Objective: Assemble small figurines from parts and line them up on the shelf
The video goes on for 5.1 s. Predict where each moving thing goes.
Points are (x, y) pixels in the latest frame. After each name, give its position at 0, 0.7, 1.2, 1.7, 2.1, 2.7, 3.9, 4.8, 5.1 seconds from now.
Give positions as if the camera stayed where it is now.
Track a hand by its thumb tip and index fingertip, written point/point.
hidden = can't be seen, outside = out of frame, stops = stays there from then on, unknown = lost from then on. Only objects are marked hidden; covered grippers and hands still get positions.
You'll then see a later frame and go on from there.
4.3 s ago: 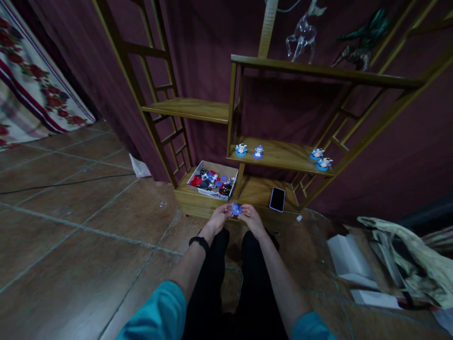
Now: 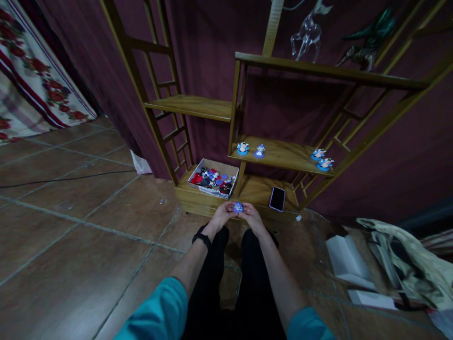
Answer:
left hand: (239, 216)/(237, 206) (239, 216)/(237, 205) (239, 214)/(237, 206) (239, 210)/(239, 208) (238, 207)/(240, 209) (237, 206)/(239, 210) (239, 214)/(238, 205) stops

